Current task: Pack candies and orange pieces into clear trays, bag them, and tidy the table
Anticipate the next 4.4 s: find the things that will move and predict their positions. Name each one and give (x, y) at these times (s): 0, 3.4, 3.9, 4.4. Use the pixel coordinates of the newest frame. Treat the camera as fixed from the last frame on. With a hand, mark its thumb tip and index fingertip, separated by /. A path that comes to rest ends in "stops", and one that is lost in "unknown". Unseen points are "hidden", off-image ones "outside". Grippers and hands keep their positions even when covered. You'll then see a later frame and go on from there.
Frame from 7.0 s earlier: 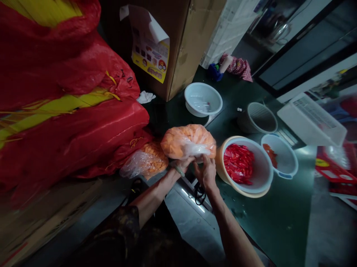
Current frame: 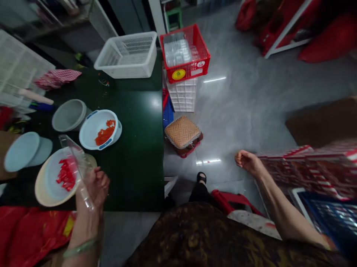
clear plastic tray: (78, 171) (192, 54) (187, 21) (186, 7)
left hand: (98, 170)/(99, 172) (190, 58)/(190, 61) (190, 24)/(194, 26) (203, 11)/(200, 9)
right hand: (241, 154)/(241, 157) (192, 45)/(192, 49) (191, 36)/(187, 40) (192, 2)/(190, 7)

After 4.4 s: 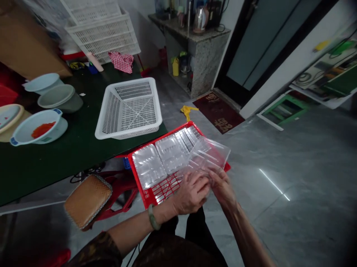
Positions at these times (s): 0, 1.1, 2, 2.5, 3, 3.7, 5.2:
clear plastic tray: (205, 160) (243, 155) (238, 157) (230, 153) (210, 164) (238, 150) (225, 151)
left hand: (207, 200)/(210, 190) (202, 155)/(199, 150) (198, 148)/(200, 146) (218, 151)/(214, 153) (195, 160)/(198, 161) (203, 147)/(207, 144) (200, 148)/(197, 144)
right hand: (209, 172)/(210, 167) (247, 157)/(244, 157) (244, 153)/(242, 152) (226, 163)/(229, 164) (232, 156)/(220, 162) (253, 161)/(251, 161) (240, 161)/(236, 162)

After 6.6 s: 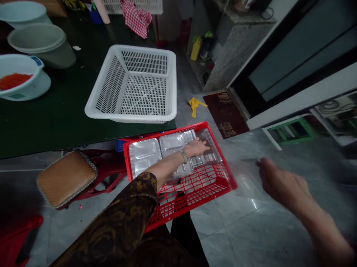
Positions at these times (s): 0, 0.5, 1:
clear plastic tray: (241, 178) (223, 160) (209, 145)

